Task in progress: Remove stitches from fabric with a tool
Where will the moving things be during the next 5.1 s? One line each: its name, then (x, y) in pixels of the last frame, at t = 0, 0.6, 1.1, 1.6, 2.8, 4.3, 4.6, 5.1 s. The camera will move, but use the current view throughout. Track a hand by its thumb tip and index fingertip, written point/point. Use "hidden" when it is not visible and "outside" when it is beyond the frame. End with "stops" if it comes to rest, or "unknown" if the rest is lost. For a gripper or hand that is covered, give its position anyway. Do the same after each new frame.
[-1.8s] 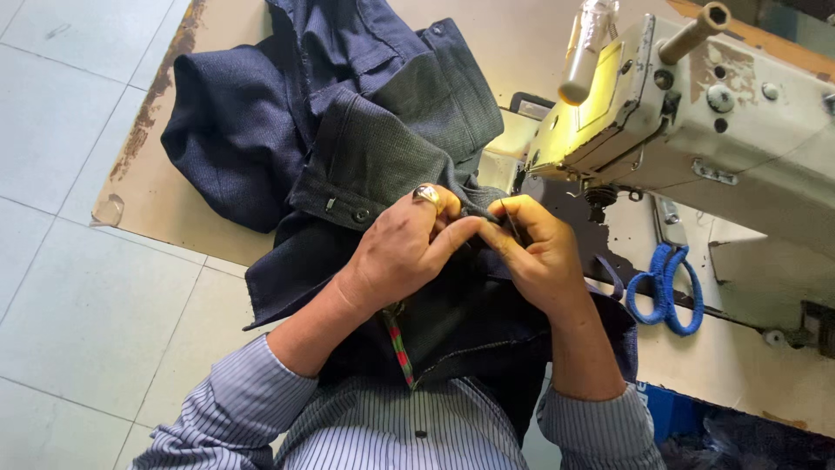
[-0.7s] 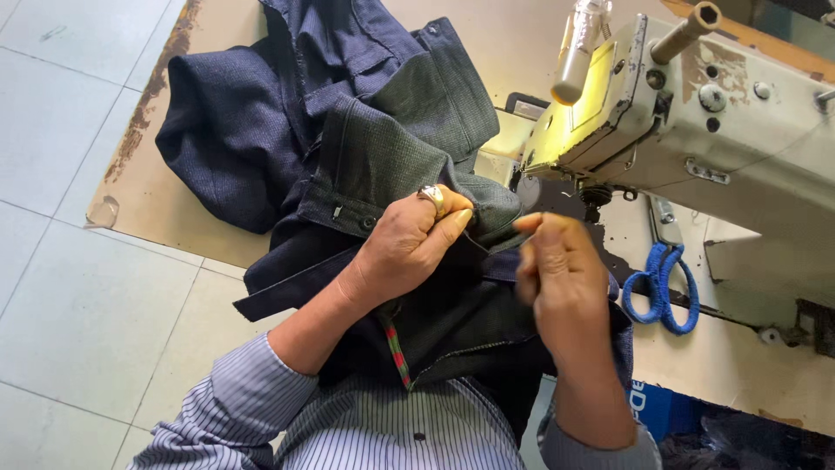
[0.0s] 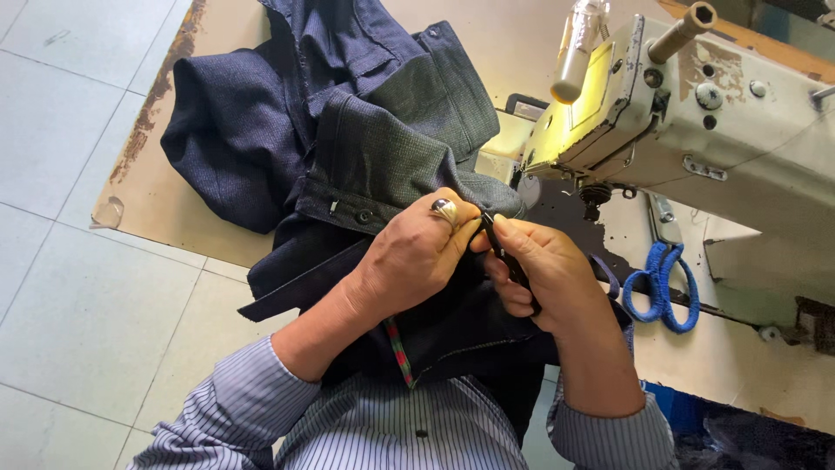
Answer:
black thread snips: (509, 258) (506, 253) (509, 256) (504, 256) (498, 249) (500, 249) (501, 247) (524, 224)
left hand: (477, 220)/(480, 231) (482, 212)/(478, 227) (467, 213)/(474, 217) (471, 216)/(470, 222) (463, 211)/(470, 215) (451, 209)/(466, 207) (458, 212)/(469, 210) (404, 182)/(414, 176)
right hand: (501, 219)/(478, 246) (500, 210)/(483, 241) (492, 218)/(473, 249) (488, 214)/(477, 247) (486, 206)/(473, 238) (483, 205)/(471, 242) (478, 202)/(471, 240) (494, 239)/(502, 198)

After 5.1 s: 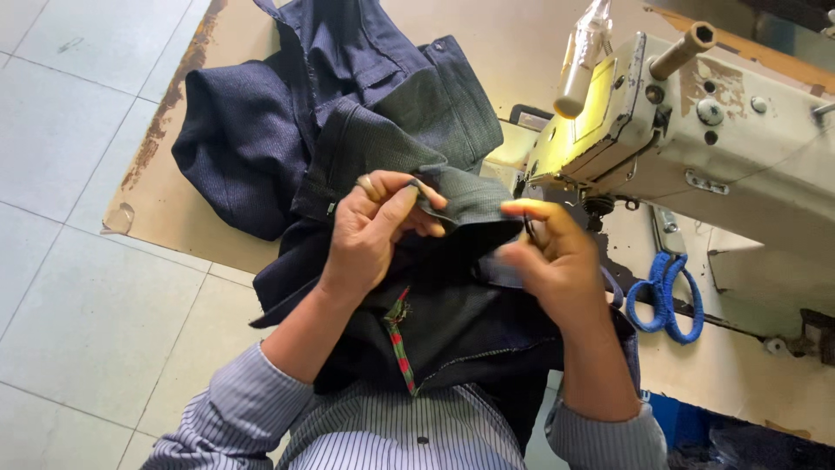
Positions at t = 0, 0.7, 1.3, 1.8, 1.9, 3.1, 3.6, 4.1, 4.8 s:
dark navy trousers: (376, 196) (377, 208) (379, 203) (382, 203) (381, 203) (380, 210) (379, 208) (360, 199) (345, 179)
black thread snips: (530, 232) (514, 255) (525, 266) (510, 238) (528, 239) (526, 256) (576, 267) (575, 286) (564, 273)
left hand: (411, 190)/(421, 184) (396, 237)/(409, 220) (449, 269)/(481, 206) (449, 215)/(454, 208) (451, 221)/(452, 213) (445, 198)/(441, 196) (418, 188)/(410, 179) (169, 46)/(183, 25) (428, 197)/(426, 191)
right hand: (499, 246)/(507, 206) (495, 243)/(499, 238) (494, 249)/(497, 242) (476, 225)/(484, 191) (501, 219)/(501, 207) (493, 246)/(491, 235) (552, 245)/(524, 262) (531, 295)/(551, 304) (534, 243)/(529, 238)

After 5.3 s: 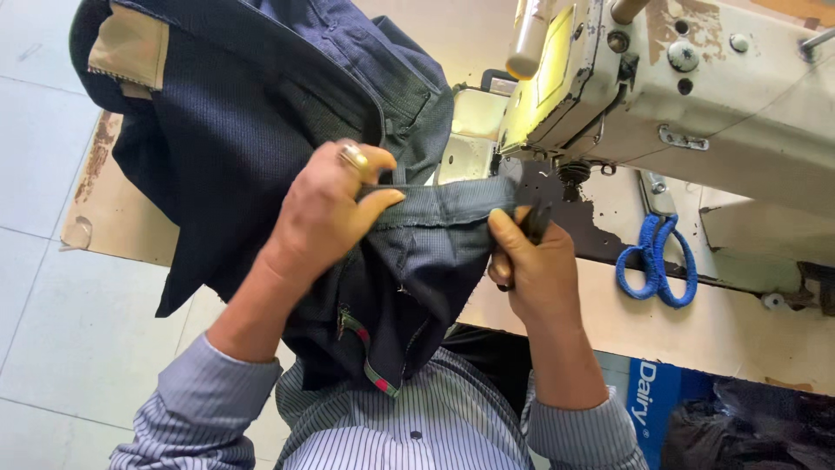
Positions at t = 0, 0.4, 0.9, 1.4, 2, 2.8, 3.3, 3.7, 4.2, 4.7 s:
dark navy trousers: (300, 170) (285, 175) stops
black thread snips: (527, 238) (493, 240) (474, 243) (472, 261) (506, 240) (493, 259) (490, 253) (491, 253) (521, 257) (505, 254)
left hand: (400, 194)/(393, 168) (455, 217)/(444, 199) (432, 215)/(428, 224) (436, 221)/(435, 234) (444, 207)/(454, 210) (457, 220)/(471, 217) (455, 223)/(466, 220) (457, 234)/(477, 238) (458, 223)/(473, 220) (468, 230)/(468, 252)
right hand: (498, 213)/(500, 226) (450, 230)/(448, 226) (450, 227)/(448, 221) (451, 234)/(447, 230) (467, 228)/(484, 217) (499, 226)/(463, 260) (495, 225)/(467, 263) (497, 222)/(466, 257) (525, 216)/(493, 254) (472, 254)/(478, 260)

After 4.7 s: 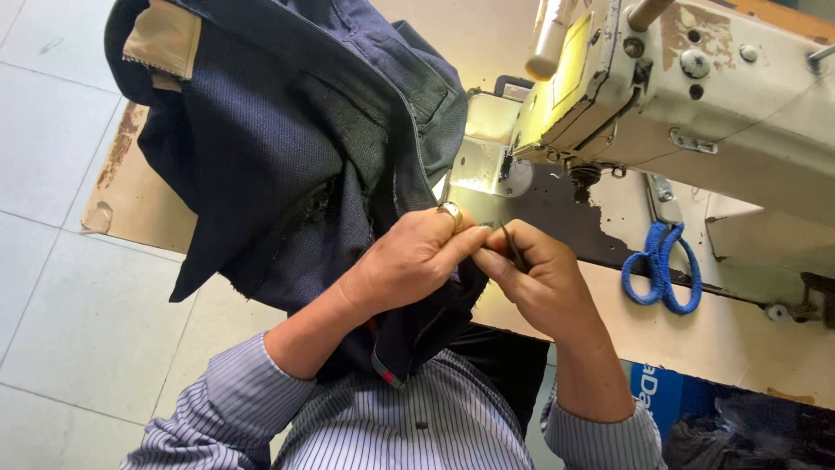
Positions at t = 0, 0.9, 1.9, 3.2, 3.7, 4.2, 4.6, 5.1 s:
dark navy trousers: (304, 170) (308, 169) (312, 168) (293, 159) (275, 169) (278, 168) (283, 165) (284, 156)
black thread snips: (515, 253) (552, 282) (561, 260) (572, 264) stops
left hand: (481, 227)/(479, 249) (474, 211)/(467, 227) (500, 242)/(498, 234) (317, 114)/(316, 115) (423, 219)/(429, 238) (430, 232)/(429, 242) (453, 234)/(449, 267) (437, 243)/(433, 250)
right hand: (482, 252)/(488, 258) (570, 234)/(521, 240) (503, 256)/(540, 206) (462, 260)/(454, 262) (434, 232)/(424, 232) (443, 220)/(436, 222) (448, 216)/(437, 215) (474, 193)/(460, 200)

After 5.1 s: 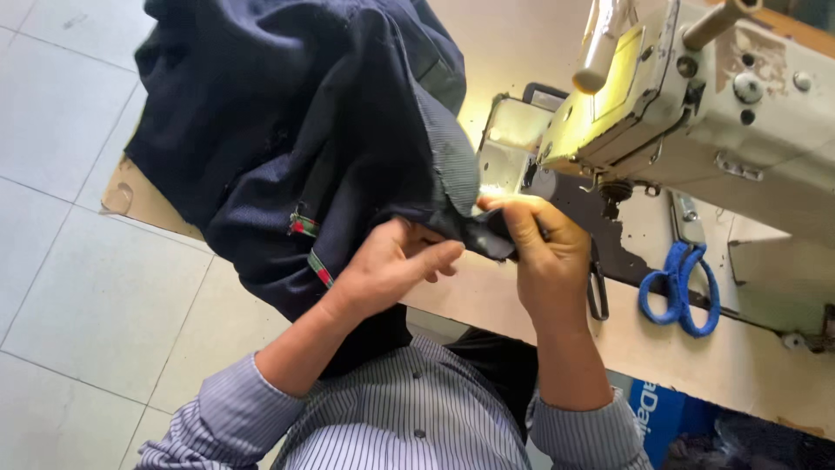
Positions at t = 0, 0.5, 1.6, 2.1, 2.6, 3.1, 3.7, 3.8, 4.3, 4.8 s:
left hand: (460, 248)/(454, 255) (466, 232)/(457, 272) (466, 253)/(453, 259) (467, 227)/(458, 261) (471, 212)/(457, 266) (478, 232)/(457, 275) (466, 225)/(439, 248) (475, 227)/(448, 252) (474, 245)/(453, 265) (453, 225)/(436, 239)
right hand: (503, 201)/(488, 207) (472, 229)/(469, 215) (488, 211)/(478, 218) (469, 228)/(461, 217) (472, 204)/(466, 204) (485, 161)/(475, 161) (475, 221)/(473, 209) (443, 260)/(462, 191) (460, 179)/(459, 180) (478, 211)/(470, 209)

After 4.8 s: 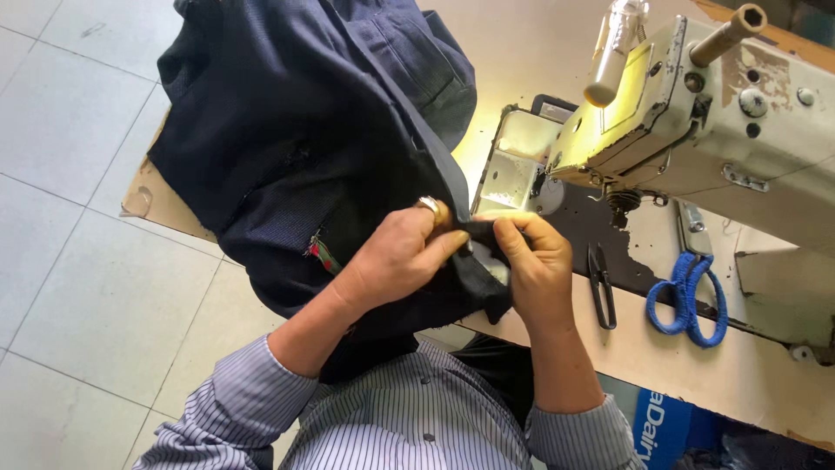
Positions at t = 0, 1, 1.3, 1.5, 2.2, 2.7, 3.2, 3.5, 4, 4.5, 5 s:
left hand: (464, 231)/(447, 245) (482, 254)/(456, 276) (469, 221)/(440, 244) (468, 226)/(450, 245) (484, 251)/(466, 254) (465, 225)/(449, 235) (464, 223)/(450, 247) (463, 251)/(438, 270) (462, 234)/(446, 242) (461, 212)/(439, 235) (464, 212)/(442, 231)
right hand: (490, 218)/(481, 217) (480, 188)/(473, 198) (484, 219)/(479, 220) (484, 224)/(480, 206) (469, 184)/(470, 181) (483, 223)/(486, 204) (462, 198)/(462, 194) (457, 192)/(452, 198) (477, 220)/(474, 212) (456, 198)/(452, 194) (480, 201)/(473, 206)

